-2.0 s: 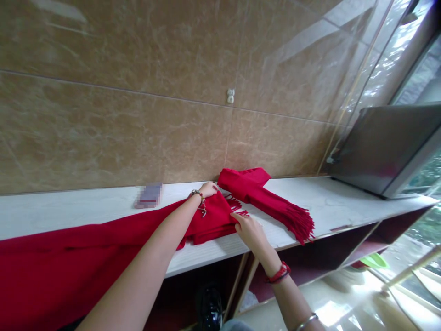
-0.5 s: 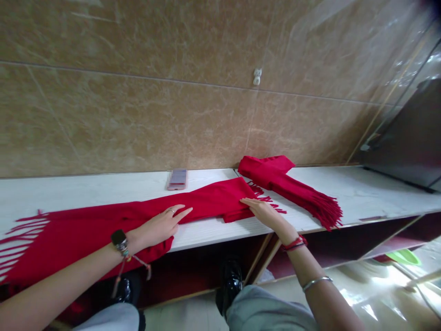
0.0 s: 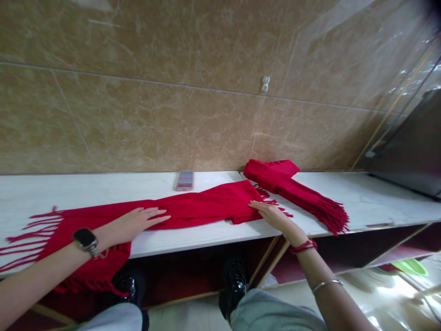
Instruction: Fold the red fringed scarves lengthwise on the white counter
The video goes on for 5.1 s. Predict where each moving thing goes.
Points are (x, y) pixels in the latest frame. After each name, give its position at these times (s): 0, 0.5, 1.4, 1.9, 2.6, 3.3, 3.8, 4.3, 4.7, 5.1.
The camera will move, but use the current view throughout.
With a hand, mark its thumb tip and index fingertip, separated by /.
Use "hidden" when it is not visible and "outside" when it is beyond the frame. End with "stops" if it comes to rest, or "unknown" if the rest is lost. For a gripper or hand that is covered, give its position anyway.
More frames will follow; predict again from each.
right hand: (259, 210)/(247, 205) (255, 210)/(243, 207) (244, 211)/(234, 208) (243, 212)/(234, 208) (196, 224)/(190, 217) (156, 235)/(149, 225) (150, 216)/(143, 216) (144, 232)/(136, 233) (144, 236)/(138, 235) (156, 225)/(145, 223)

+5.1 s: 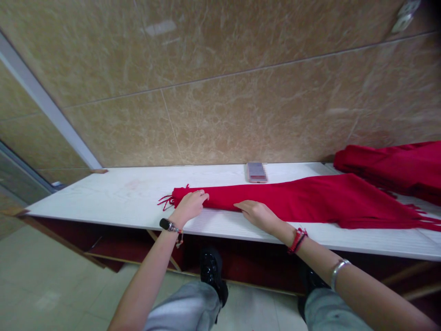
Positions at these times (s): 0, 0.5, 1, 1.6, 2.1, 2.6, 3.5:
red fringed scarf: (260, 197) (265, 194) (267, 189) (269, 190) (264, 196) (264, 196) (263, 199)
left hand: (200, 203)/(208, 202) (189, 187)/(192, 187) (192, 179)/(197, 179) (186, 163)/(191, 161) (167, 200)/(173, 200) (178, 197)/(175, 198) (198, 203)/(200, 204)
right hand: (244, 210)/(233, 207) (248, 197)/(243, 197) (254, 190)/(250, 190) (260, 191)/(254, 191) (257, 214)/(252, 214) (244, 217)/(237, 208) (231, 208)/(229, 209)

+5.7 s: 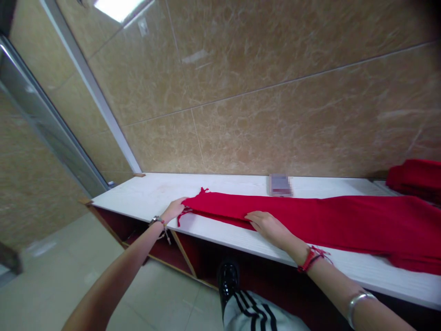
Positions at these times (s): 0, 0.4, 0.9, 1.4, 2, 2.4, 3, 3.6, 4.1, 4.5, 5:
right hand: (251, 221)/(244, 219) (251, 225)/(242, 222) (250, 225)/(241, 222) (251, 224)/(241, 221) (252, 223)/(243, 223) (252, 221)/(245, 220) (250, 223)/(243, 221) (248, 227)/(240, 224) (300, 238)/(289, 230) (324, 238)/(303, 232) (337, 228)/(327, 229)

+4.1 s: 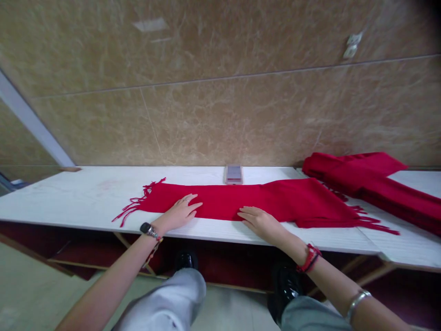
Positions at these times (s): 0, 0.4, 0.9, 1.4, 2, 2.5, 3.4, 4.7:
left hand: (197, 210)/(203, 204) (208, 208)/(217, 209) (207, 206)/(213, 208) (206, 212)/(211, 215) (234, 210)/(238, 200) (236, 214)/(240, 203) unknown
right hand: (244, 220)/(236, 214) (260, 216)/(247, 214) (268, 208)/(263, 209) (270, 215)/(267, 219) (253, 214)/(248, 202) (278, 202)/(279, 189) (214, 191)/(210, 187) (211, 196)/(209, 198)

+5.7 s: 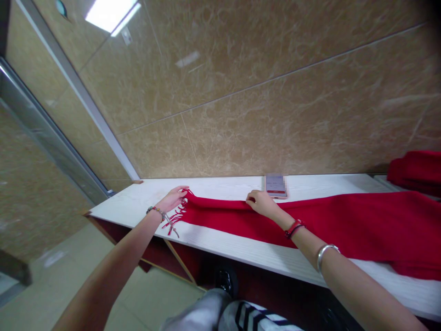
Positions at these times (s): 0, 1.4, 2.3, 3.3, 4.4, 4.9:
red fringed scarf: (278, 224) (277, 207) (278, 200) (282, 196) (272, 215) (274, 215)
left hand: (189, 194)/(191, 189) (208, 207)/(210, 200) (195, 197)/(199, 198) (189, 172)/(199, 170) (225, 205)/(224, 196) (248, 205)/(244, 195)
right hand: (249, 201)/(247, 204) (237, 212)/(232, 207) (281, 195)/(275, 194) (291, 197)/(283, 194) (284, 209)/(284, 196) (318, 210)/(317, 199)

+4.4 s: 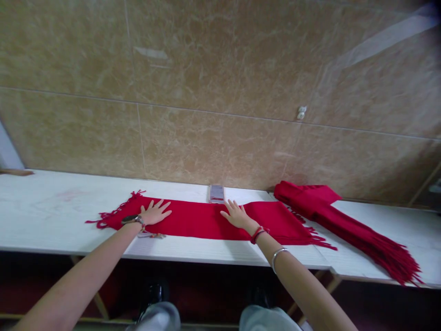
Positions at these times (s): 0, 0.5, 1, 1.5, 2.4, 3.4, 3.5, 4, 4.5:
red fringed scarf: (212, 221) (214, 221) (215, 219) (217, 220) (217, 220) (220, 217) (221, 217) (221, 216) (234, 200)
left hand: (170, 211)/(170, 203) (194, 211)/(191, 203) (187, 207)/(181, 200) (213, 221)/(209, 210) (216, 218)/(212, 209) (224, 208)/(220, 208) (224, 205)/(222, 204) (223, 203)/(222, 202) (235, 183)/(234, 183)
right hand: (222, 215)/(223, 204) (242, 215)/(242, 208) (268, 208)/(267, 202) (251, 224)/(247, 215) (236, 236)/(230, 224) (230, 236)/(228, 237) (230, 235)/(228, 237) (225, 234)/(223, 237) (247, 215)/(245, 219)

